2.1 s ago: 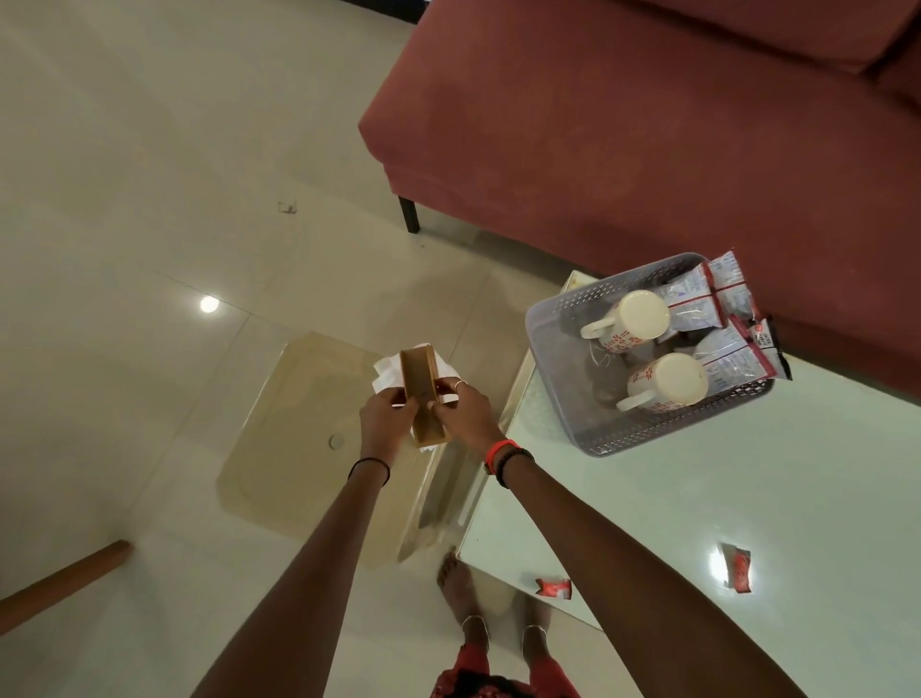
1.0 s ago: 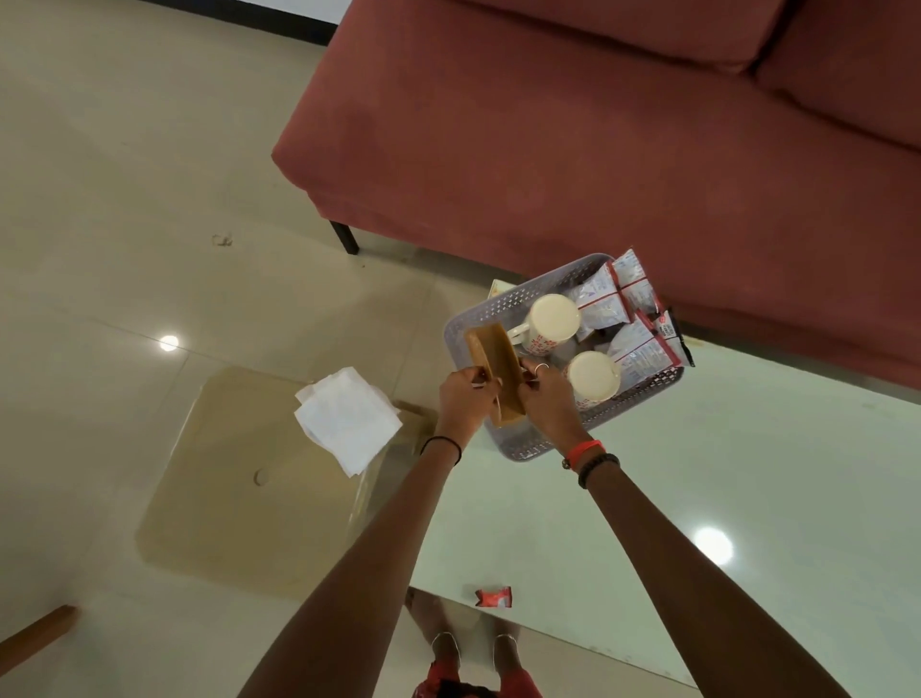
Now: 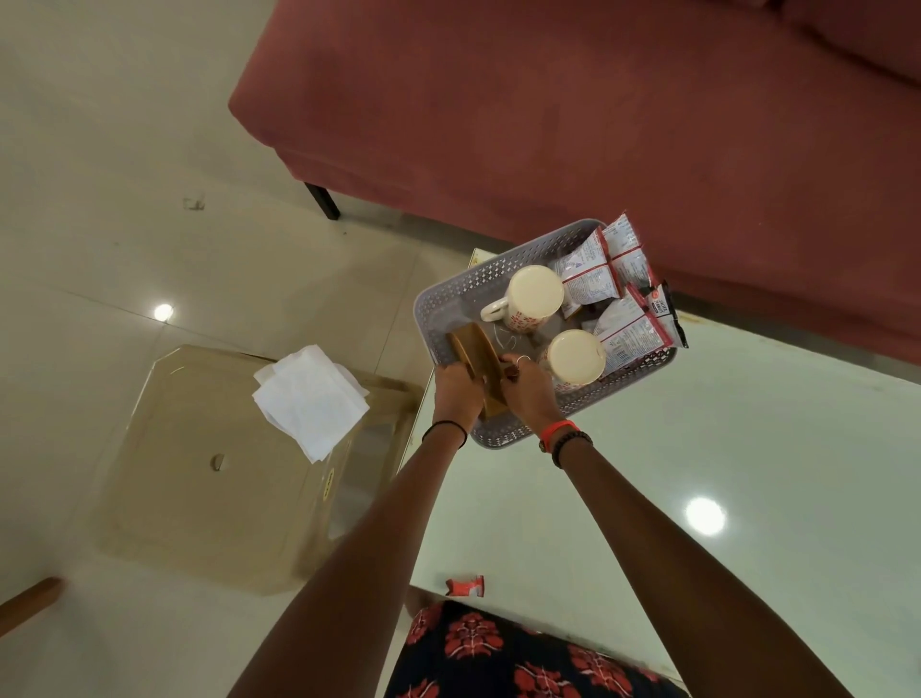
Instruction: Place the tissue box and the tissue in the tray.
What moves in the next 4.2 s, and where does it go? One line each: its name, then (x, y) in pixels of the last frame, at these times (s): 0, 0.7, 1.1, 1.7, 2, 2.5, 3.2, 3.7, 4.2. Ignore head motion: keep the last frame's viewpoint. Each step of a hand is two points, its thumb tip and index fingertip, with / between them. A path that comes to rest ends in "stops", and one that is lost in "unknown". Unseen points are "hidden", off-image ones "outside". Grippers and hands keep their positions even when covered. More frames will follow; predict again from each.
stack of white tissues: (311, 402) (323, 402) (325, 402) (333, 392) (369, 403) (448, 442) (471, 438) (476, 404) (473, 372)
left hand: (477, 375)/(474, 380) (294, 427)/(288, 438) (295, 417)/(283, 433) (281, 385)/(304, 412) (337, 406)/(335, 397) (429, 466)/(427, 413) (457, 432)/(433, 426) (460, 380)/(448, 353) (466, 339)/(454, 326)
right hand: (503, 377)/(501, 359) (354, 362)/(354, 355) (312, 388)/(346, 373) (316, 390)/(329, 373) (359, 408)/(376, 353) (453, 462)/(468, 423) (492, 455)/(503, 449) (513, 425)/(516, 417) (498, 404)/(502, 406)

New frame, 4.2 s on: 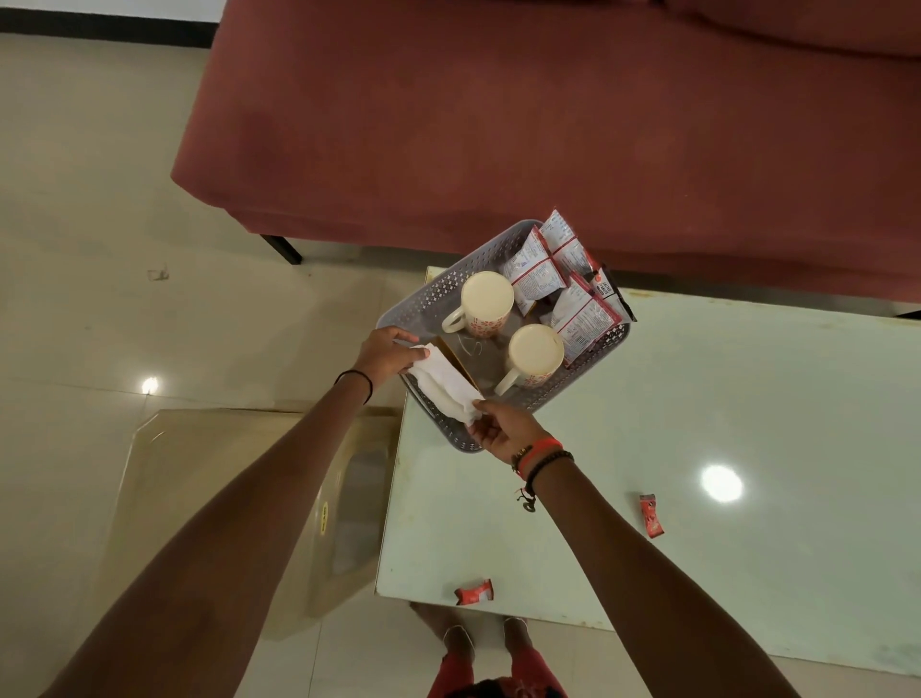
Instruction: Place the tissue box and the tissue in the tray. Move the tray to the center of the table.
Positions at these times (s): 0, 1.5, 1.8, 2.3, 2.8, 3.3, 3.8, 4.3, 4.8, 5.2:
brown wooden tissue holder: (453, 367) (453, 367) (453, 367) (454, 377) (463, 418) (491, 506) (575, 610) (764, 611) (770, 507) (723, 447)
stack of white tissues: (445, 383) (452, 381) (452, 381) (448, 381) (452, 420) (473, 508) (558, 617) (757, 618) (771, 510) (723, 446)
grey perforated plastic tray: (504, 334) (501, 334) (502, 335) (502, 338) (527, 387) (581, 487) (686, 603) (882, 622) (858, 513) (796, 448)
left hand: (428, 352)/(416, 342) (413, 383)/(407, 385) (416, 387)/(406, 380) (413, 387)/(423, 376) (416, 420)/(428, 407) (442, 492)/(449, 484) (506, 594)/(509, 548) (689, 565)/(677, 543) (725, 479)/(724, 467) (688, 424)/(675, 408)
right hand: (470, 408)/(474, 409) (655, 255)/(645, 260) (607, 265)/(605, 272) (606, 285)/(594, 286) (648, 350)/(635, 349) (742, 471)/(721, 458) (902, 617)/(873, 594) outside outside outside/(906, 473)

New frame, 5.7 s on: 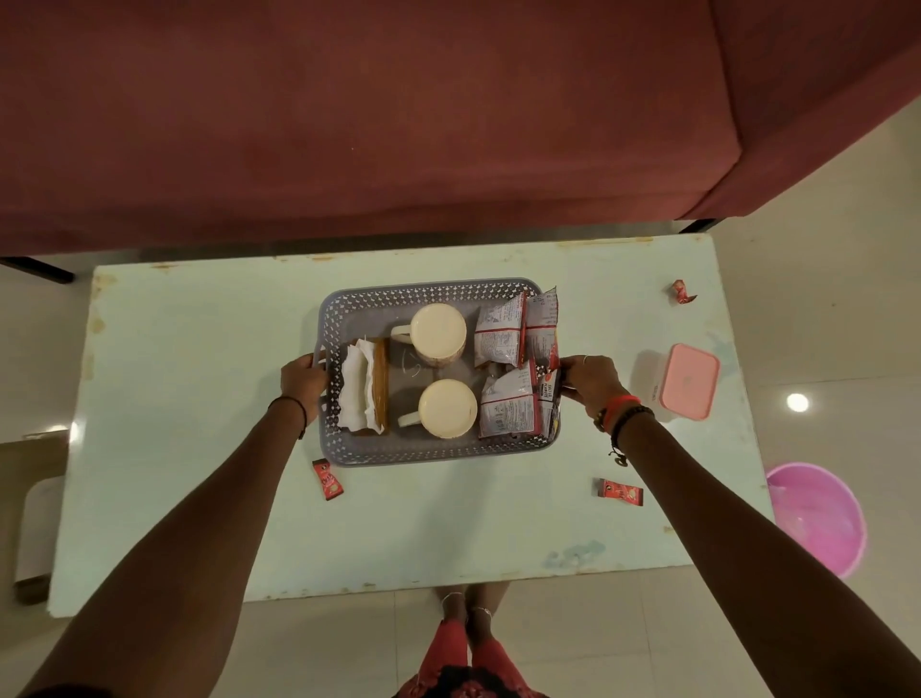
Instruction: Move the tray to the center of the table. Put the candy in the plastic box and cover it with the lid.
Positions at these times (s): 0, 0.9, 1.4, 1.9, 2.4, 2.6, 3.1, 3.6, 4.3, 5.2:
pink plastic lid: (689, 381) (689, 381) (689, 381) (687, 381) (685, 381) (684, 380) (696, 382) (687, 372) (603, 368) (600, 367)
red wrapped candy: (620, 492) (620, 492) (620, 492) (620, 492) (620, 492) (620, 492) (620, 492) (620, 492) (620, 492) (626, 462)
left hand: (325, 376)/(332, 358) (478, 438)/(468, 403) (662, 410)/(664, 405) (668, 372)/(653, 370) (672, 366)/(655, 371) (666, 359)/(654, 374) (661, 359)/(648, 380) (630, 404)/(609, 416) (606, 471)/(587, 454) (632, 462)/(622, 461)
right hand: (564, 378)/(550, 372) (641, 434)/(640, 425) (741, 403)/(736, 390) (700, 378)/(711, 358) (697, 377)/(716, 355) (698, 378)/(716, 352) (715, 376)/(737, 359) (716, 373)/(729, 371) (630, 399)/(621, 401) (692, 307)/(668, 291)

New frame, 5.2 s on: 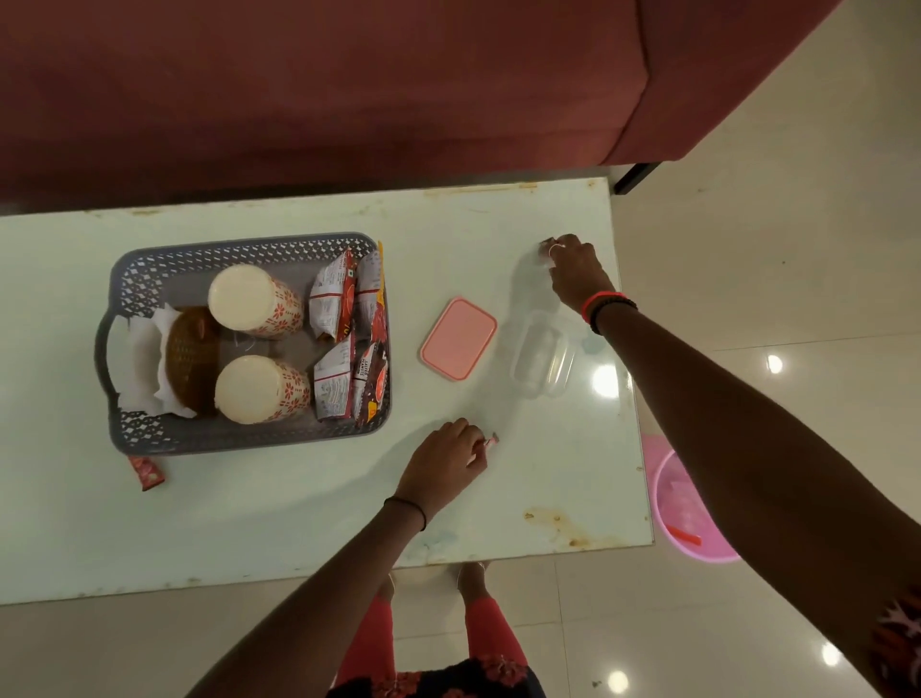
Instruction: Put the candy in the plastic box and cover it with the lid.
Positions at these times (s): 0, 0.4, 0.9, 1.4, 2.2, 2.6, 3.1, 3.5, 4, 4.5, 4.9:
red wrapped candy: outside outside outside outside outside outside outside outside (18, 495) (374, 396) (533, 370)
red wrapped candy: (147, 471) (147, 471) (147, 471) (147, 471) (147, 471) (147, 471) (138, 479) (130, 486) (184, 453) (494, 388) (594, 375)
red wrapped candy: (486, 443) (502, 352) (538, 347) stops
red wrapped candy: (548, 249) (591, 276) (576, 336) (558, 360) (553, 365) stops
left hand: (483, 445)/(477, 444) (501, 357)/(501, 356) (531, 349)/(527, 339) (500, 384)/(495, 373) (61, 592)/(77, 570) outside outside outside outside (356, 397)/(349, 397) (530, 365)/(525, 366)
right hand: (570, 266)/(549, 247) (596, 282)/(589, 274) (582, 342)/(578, 335) (556, 368)/(550, 354) (215, 526)/(220, 516) (139, 501)/(102, 475) (141, 491)/(140, 475) (129, 493)/(123, 468) (167, 451)/(174, 441) (513, 384)/(523, 381) (614, 370)/(615, 368)

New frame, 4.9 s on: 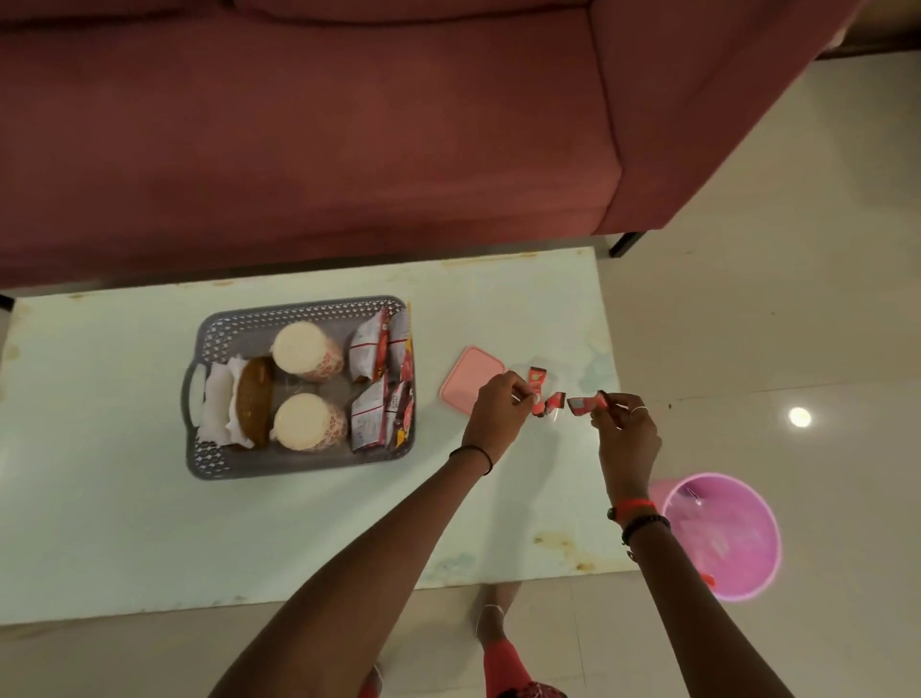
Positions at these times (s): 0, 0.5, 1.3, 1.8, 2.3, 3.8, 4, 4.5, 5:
pink plastic lid: (471, 380) (471, 380) (477, 371) (538, 360) (569, 401) (548, 391) stops
red wrapped candy: (586, 404) (562, 381) (552, 384) hidden hidden hidden hidden hidden hidden
left hand: (532, 397)/(528, 398) (497, 385)/(499, 378) (488, 400)/(454, 357) (541, 366)/(544, 369) (503, 374)/(501, 375) (535, 405)/(534, 358) (536, 395)/(537, 355) (524, 409)/(517, 412) (518, 413)/(515, 414)
right hand: (600, 399)/(602, 398) (577, 374)/(568, 378) (585, 360)/(578, 358) (554, 350)/(546, 358) (589, 389)/(593, 382) (577, 368)/(567, 366) (575, 365)/(567, 365) (560, 421)/(570, 417) (563, 425)/(570, 419)

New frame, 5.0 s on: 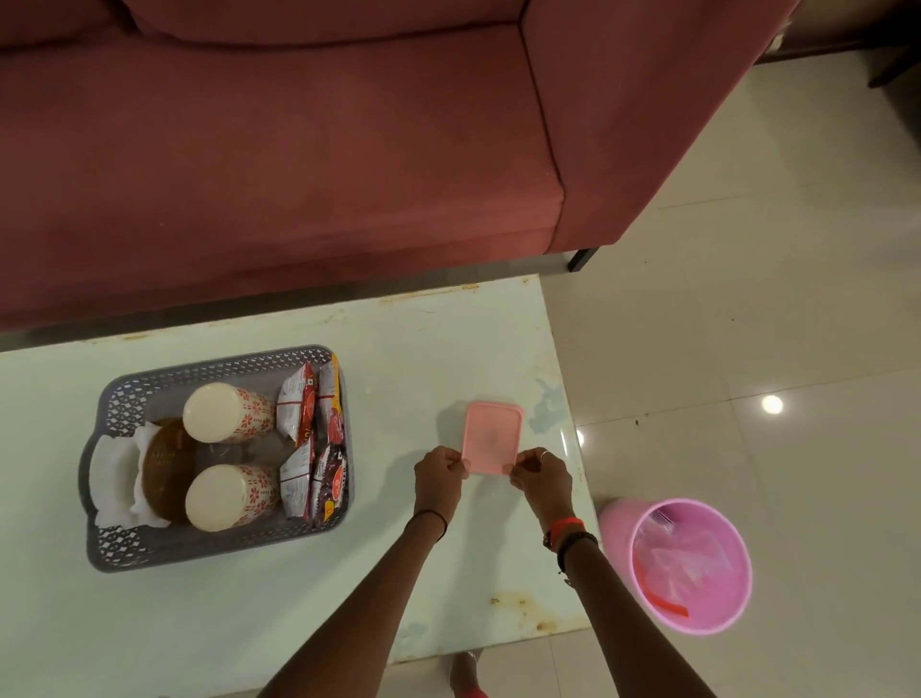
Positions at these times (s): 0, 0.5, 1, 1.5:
pink plastic lid: (491, 438) (441, 436) (375, 444) (374, 443)
small clear plastic box: (489, 442) (440, 439) (375, 449) (374, 448)
left hand: (462, 465)/(460, 466) (421, 467)/(421, 471) (379, 480)/(388, 489) (379, 490)/(396, 507)
right hand: (511, 475)/(516, 470) (470, 465)/(471, 463) (407, 471)/(407, 469) (412, 461)/(413, 472)

